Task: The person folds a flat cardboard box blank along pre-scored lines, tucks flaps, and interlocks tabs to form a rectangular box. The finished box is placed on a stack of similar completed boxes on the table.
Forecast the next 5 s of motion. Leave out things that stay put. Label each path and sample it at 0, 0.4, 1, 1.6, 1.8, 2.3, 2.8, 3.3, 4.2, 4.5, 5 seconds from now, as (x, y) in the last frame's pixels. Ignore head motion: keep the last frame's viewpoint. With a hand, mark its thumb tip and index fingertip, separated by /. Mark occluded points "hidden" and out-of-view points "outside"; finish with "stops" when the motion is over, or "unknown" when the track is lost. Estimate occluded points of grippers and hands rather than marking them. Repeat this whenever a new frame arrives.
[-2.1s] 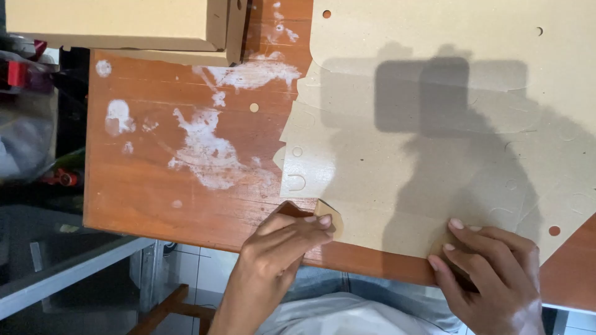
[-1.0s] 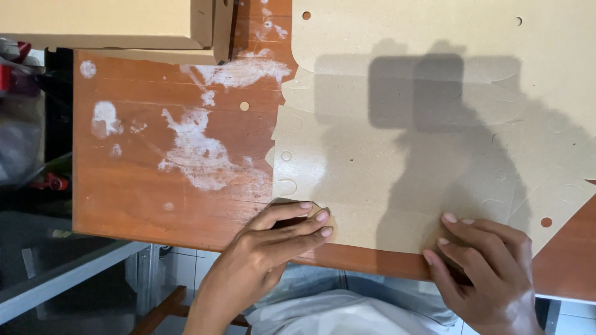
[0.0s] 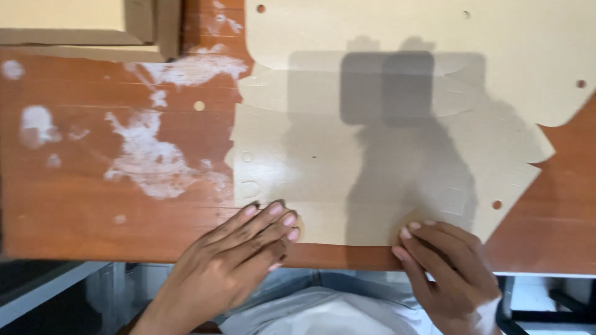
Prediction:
die-cut brown cardboard box blank: (359, 100) (346, 105) (344, 109) (350, 108) (348, 108) (346, 111) (345, 111) (344, 112) (351, 121) (357, 133) (325, 132)
left hand: (277, 252)/(293, 229) (273, 252)/(301, 233) (261, 253)/(294, 241) (265, 255)/(296, 246) (265, 256)/(295, 248) (261, 256)/(291, 254) (285, 267)/(294, 252) (285, 259)/(287, 263) (292, 240)/(296, 171) (267, 251)/(231, 194) (307, 279)/(300, 249)
right hand: (399, 242)/(402, 236) (416, 244)/(411, 236) (405, 236)/(409, 236) (408, 236)/(407, 237) (407, 238)/(407, 235) (406, 237)/(406, 237) (407, 238)/(406, 237) (407, 236)/(406, 237) (387, 278)/(407, 242) (442, 274)/(446, 245) (395, 277)/(420, 225)

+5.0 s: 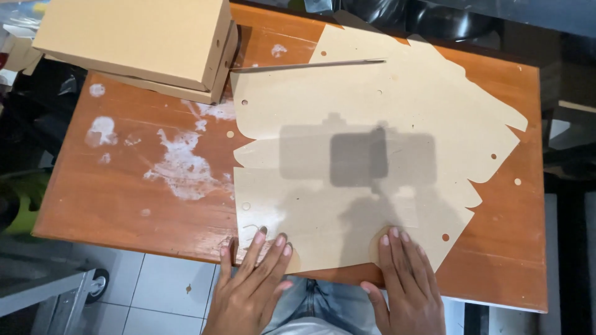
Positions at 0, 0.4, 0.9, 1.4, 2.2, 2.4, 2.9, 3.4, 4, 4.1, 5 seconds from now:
die-cut brown cardboard box blank: (319, 163) (341, 175) (333, 163) (343, 159) (372, 166) (373, 160) (372, 158) (372, 157) (363, 160) (360, 162) (354, 158)
left hand: (292, 280)/(290, 249) (253, 254)/(273, 239) (260, 239)/(259, 239) (274, 189)/(237, 149) (274, 179)/(260, 155) (272, 174)/(267, 156) (278, 186)/(291, 149) (289, 190)/(295, 165) (289, 213)/(288, 187) (290, 214)/(286, 189) (283, 171)/(283, 143)
right hand: (363, 282)/(383, 240) (362, 298)/(371, 271) (378, 277)/(370, 258) (341, 265)/(349, 248) (308, 203)/(296, 166) (308, 202)/(300, 168) (314, 191)/(307, 168) (321, 179)/(296, 163) (317, 183)/(298, 172) (311, 185)/(293, 171) (298, 191)/(286, 170)

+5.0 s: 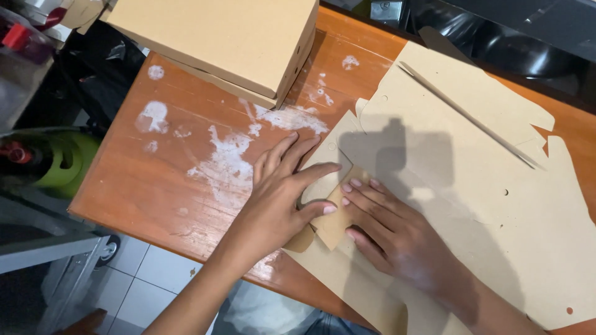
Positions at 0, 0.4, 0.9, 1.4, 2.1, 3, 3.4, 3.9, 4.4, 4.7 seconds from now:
die-cut brown cardboard box blank: (424, 209) (419, 206) (419, 203) (426, 201) (407, 236) (417, 237) (411, 239) (403, 240) (394, 240) (394, 240)
left hand: (338, 206)/(339, 171) (326, 208)/(357, 167) (334, 228)/(372, 183) (347, 233)/(381, 190) outside/(462, 298) outside/(473, 291) outside/(490, 244) (428, 334)/(493, 243) (421, 326)/(479, 238) (405, 334)/(490, 248)
right hand: (349, 230)/(340, 203) (352, 226)/(348, 190) (464, 246)/(446, 211) (477, 327)/(506, 278) (520, 252)/(510, 228) (499, 283)/(484, 259) (468, 281)/(518, 251) (451, 300)/(501, 263) (462, 307)/(476, 273) (437, 298)/(487, 257)

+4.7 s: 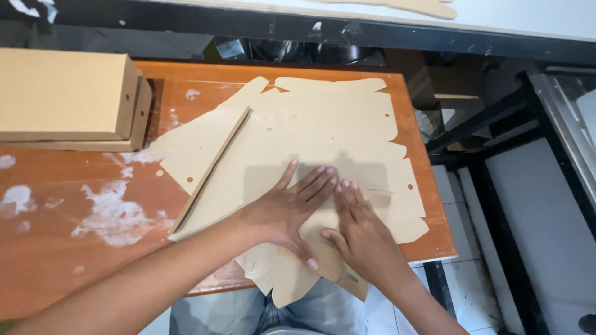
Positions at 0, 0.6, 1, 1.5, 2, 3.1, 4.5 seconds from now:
die-cut brown cardboard box blank: (275, 207) (279, 205) (285, 213) (270, 218) (274, 205) (281, 190) (280, 183)
left hand: (314, 272)/(335, 181) (309, 273)/(334, 187) (349, 280)/(331, 186) (249, 265)/(255, 209) (235, 212)/(195, 203) (225, 194)/(209, 188) (220, 168)/(204, 170)
right hand: (319, 232)/(336, 187) (320, 233)/(334, 190) (338, 213)/(333, 190) (322, 237)/(328, 216) (275, 197)/(264, 178) (258, 175)/(260, 133) (268, 170)/(274, 124)

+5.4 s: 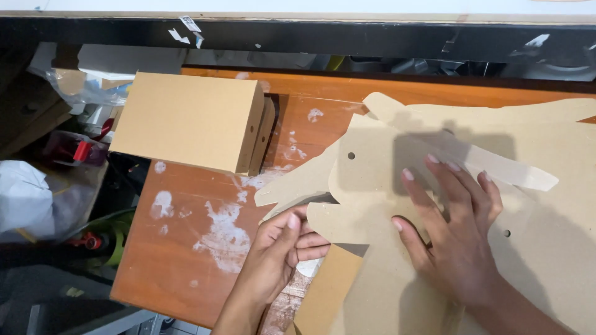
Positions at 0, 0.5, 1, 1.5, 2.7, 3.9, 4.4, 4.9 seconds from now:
die-cut brown cardboard box blank: (410, 247) (408, 249) (406, 251) (412, 248) (378, 252) (363, 247) (358, 248) (369, 249)
left hand: (297, 217)/(320, 216) (329, 231)/(347, 233) (354, 235)/(317, 248) (343, 219)/(327, 245) (318, 214)/(298, 238) (312, 231)/(289, 244) (296, 212)/(299, 215) (330, 280)/(337, 227)
right hand: (397, 217)/(405, 179) (389, 217)/(386, 184) (386, 218)/(371, 196) (406, 216)/(395, 196) (449, 328)/(450, 305) (418, 287)/(421, 271) (434, 334)/(415, 298) (443, 321)/(411, 289)

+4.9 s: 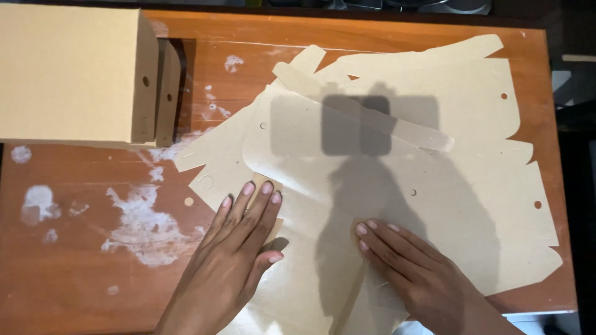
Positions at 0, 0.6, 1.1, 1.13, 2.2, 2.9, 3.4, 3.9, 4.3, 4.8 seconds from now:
die-cut brown cardboard box blank: (317, 212) (328, 224) (330, 241) (329, 242) (325, 203) (330, 197) (329, 199) (352, 211) (376, 222) (347, 246)
left hand: (281, 254)/(280, 195) (293, 258)/(293, 200) (296, 269)/(288, 213) (295, 268)/(287, 208) (274, 158)/(230, 133) (272, 142)/(282, 93) (271, 158)/(282, 97) (285, 144)/(297, 107) (313, 167)/(318, 132) (303, 203)/(312, 147)
right hand: (392, 264)/(361, 243) (400, 278)/(371, 246) (420, 297)/(377, 265) (419, 297)/(377, 264) (294, 174)/(286, 123) (302, 163)/(315, 92) (303, 162)/(306, 102) (346, 109)/(350, 88) (367, 128)/(313, 124) (369, 141)/(347, 133)

